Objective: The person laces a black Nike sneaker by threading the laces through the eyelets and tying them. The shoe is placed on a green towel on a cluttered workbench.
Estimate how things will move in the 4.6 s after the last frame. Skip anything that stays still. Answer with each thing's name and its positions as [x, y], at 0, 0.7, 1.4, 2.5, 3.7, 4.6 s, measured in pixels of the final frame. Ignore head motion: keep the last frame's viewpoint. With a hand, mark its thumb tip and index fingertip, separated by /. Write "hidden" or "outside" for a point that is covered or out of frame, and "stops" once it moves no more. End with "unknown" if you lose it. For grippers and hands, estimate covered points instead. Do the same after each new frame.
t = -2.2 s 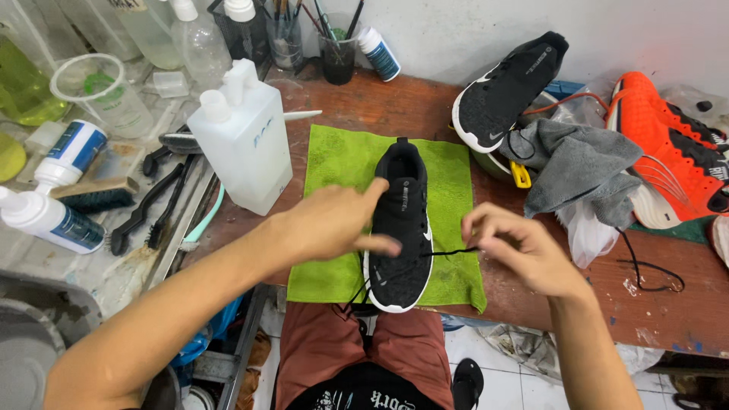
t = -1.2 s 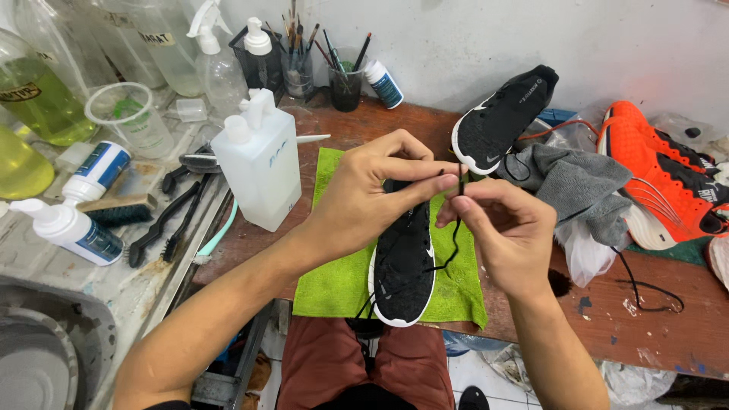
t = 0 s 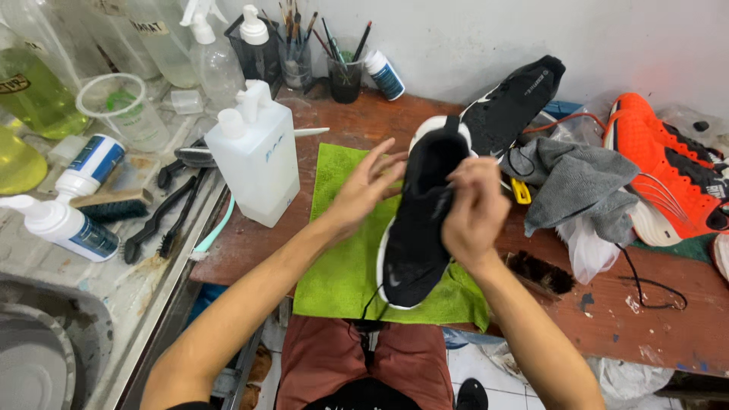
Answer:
black Nike sneaker: [424, 214] [425, 86] [408, 62] [380, 79] [421, 73] [396, 183]
black shoelace: [371, 301] [417, 220] [403, 203] hidden [409, 195] [412, 166]
left hand: [402, 165]/[392, 140] [406, 103]/[414, 101] [382, 69]/[397, 71] [370, 91]/[367, 85] [401, 93]/[409, 95] [398, 150]/[391, 180]
right hand: [469, 170]/[455, 183] [446, 311]/[434, 328] [413, 202]/[411, 210] unknown

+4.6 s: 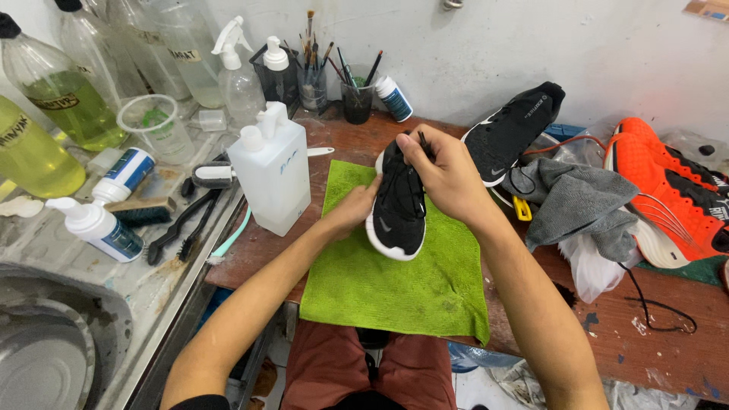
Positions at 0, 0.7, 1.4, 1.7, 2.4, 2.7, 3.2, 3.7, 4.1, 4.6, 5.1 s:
black Nike sneaker: [399, 199] [383, 209] [383, 209] [383, 209] [391, 200] stops
black shoelace: [412, 182] [441, 192] [397, 183] [391, 182] [444, 207] [444, 213] [451, 210] [447, 234] [452, 230] [435, 210] [420, 260]
left hand: [401, 169]/[396, 198] [382, 219]/[393, 207] [404, 168]/[416, 153] [401, 173]/[412, 161] [397, 222]/[398, 220] [399, 221]/[403, 221] [374, 236]/[385, 228] [423, 222]/[441, 176] [437, 208]/[444, 180] [401, 229]/[411, 228] [401, 213]/[412, 196]
right hand: [403, 139]/[409, 161] [497, 85]/[482, 83] [402, 214]/[405, 207] [392, 220]/[395, 188] [605, 132]/[581, 156] [579, 139]/[567, 156] [577, 145]/[567, 163] [471, 183]/[467, 195] [454, 190]/[451, 208] [521, 160]/[509, 173] [427, 205]/[425, 197]

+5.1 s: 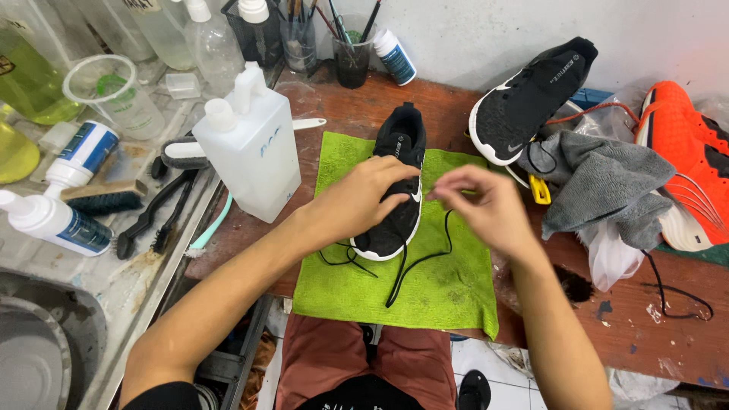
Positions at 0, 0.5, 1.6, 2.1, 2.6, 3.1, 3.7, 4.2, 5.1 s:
black Nike sneaker: [393, 184] [392, 182] [393, 182] [393, 182] [392, 188] [395, 184] [389, 182] [392, 184] [428, 179]
black shoelace: [427, 253] [411, 259] [412, 257] [414, 258] [411, 251] [431, 161] [411, 203] [438, 109] [364, 187]
left hand: [407, 200]/[419, 180] [399, 203]/[398, 199] [401, 203]/[397, 200] [398, 204]/[399, 190] [409, 163]/[405, 149] [399, 246]/[394, 160] [388, 252]/[384, 173] [383, 256]/[383, 179] [308, 186]/[319, 215]
right hand: [437, 190]/[434, 180] [419, 216]/[417, 208] [414, 209]/[411, 202] [411, 210]/[409, 193] [401, 204]/[405, 192] [458, 122]/[460, 102] [410, 191]/[410, 188] [461, 95]/[471, 91] [459, 171]/[463, 197]

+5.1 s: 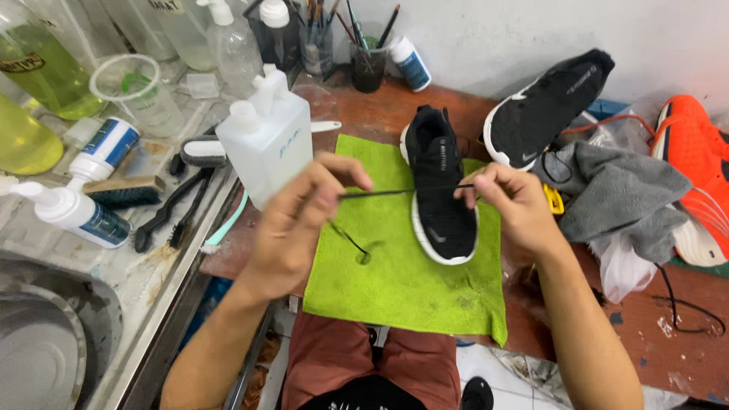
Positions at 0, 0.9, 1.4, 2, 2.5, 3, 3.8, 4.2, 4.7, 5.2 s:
black Nike sneaker: [439, 186] [439, 186] [447, 190] [441, 188] [441, 189] [439, 189] [447, 191] [438, 193] [414, 212] [414, 212]
black shoelace: [382, 194] [385, 202] [428, 300] [429, 301] [428, 300] [427, 300] [428, 298] [464, 232] [441, 203] [441, 204]
left hand: [332, 192]/[340, 220] [297, 124]/[312, 142] [414, 189]/[424, 181] [417, 216]/[422, 211] [412, 211]/[411, 206] [412, 214]/[412, 209] [426, 184]/[439, 156] [445, 160]/[428, 168] [404, 205]/[389, 161] [405, 221]/[429, 179]
right hand: [474, 180]/[477, 206] [436, 254]/[445, 271] [449, 218]/[445, 207] [440, 217]/[436, 207] [441, 217]/[436, 206] [440, 216]/[436, 206] [453, 198]/[453, 197] [562, 160]/[566, 157] [426, 225]/[424, 198] [434, 212]/[434, 218]

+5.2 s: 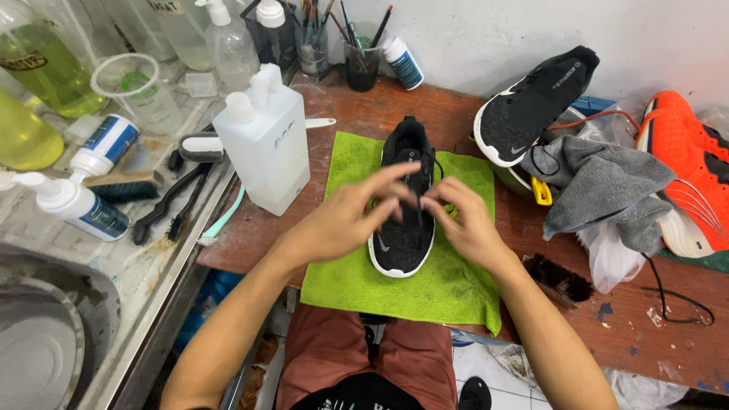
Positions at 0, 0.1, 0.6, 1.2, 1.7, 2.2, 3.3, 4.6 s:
black Nike sneaker: [403, 199] [403, 199] [427, 197] [393, 194] [391, 193] [389, 194] [391, 194] [395, 194]
black shoelace: [431, 194] [435, 195] [465, 188] [432, 197] [456, 192] [428, 212] [428, 206] [433, 195]
left hand: [395, 207]/[417, 166] [397, 193]/[415, 150] [392, 214]/[407, 179] [393, 184]/[391, 179] [381, 212]/[382, 200] [367, 214]/[369, 209] [371, 208]/[374, 207] [368, 202]/[376, 199]
right hand: [424, 201]/[424, 207] [434, 191]/[435, 202] [541, 152]/[532, 169] [468, 173]/[459, 191] [575, 146]/[571, 163] [418, 222]/[420, 206] [413, 214]/[417, 217] [428, 197]/[428, 209]

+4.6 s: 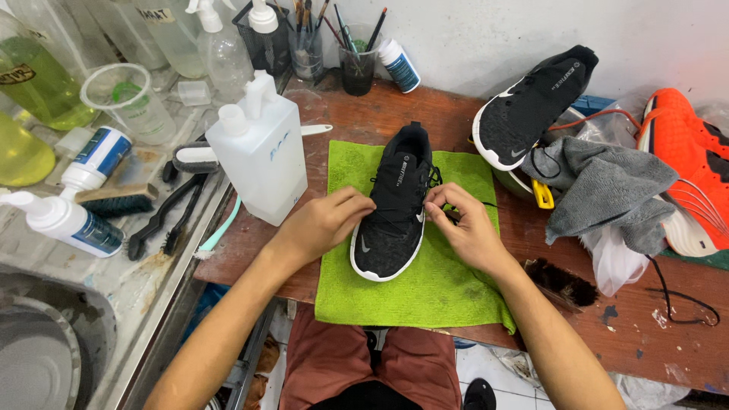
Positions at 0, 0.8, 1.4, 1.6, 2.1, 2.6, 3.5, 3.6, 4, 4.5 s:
black shoelace: [433, 203] [438, 195] [451, 228] [455, 239] [465, 266] [443, 247] [440, 247] [440, 246] [431, 192] [427, 210]
left hand: [367, 212]/[375, 208] [369, 211]/[381, 200] [392, 198]/[415, 160] [390, 198]/[416, 160] [412, 213]/[410, 206] [410, 208]/[409, 203] [407, 211]/[405, 204] [408, 211]/[405, 207] [355, 110]/[361, 100] [408, 200]/[405, 197]
right hand: [427, 205]/[428, 217] [453, 187]/[453, 203] unknown

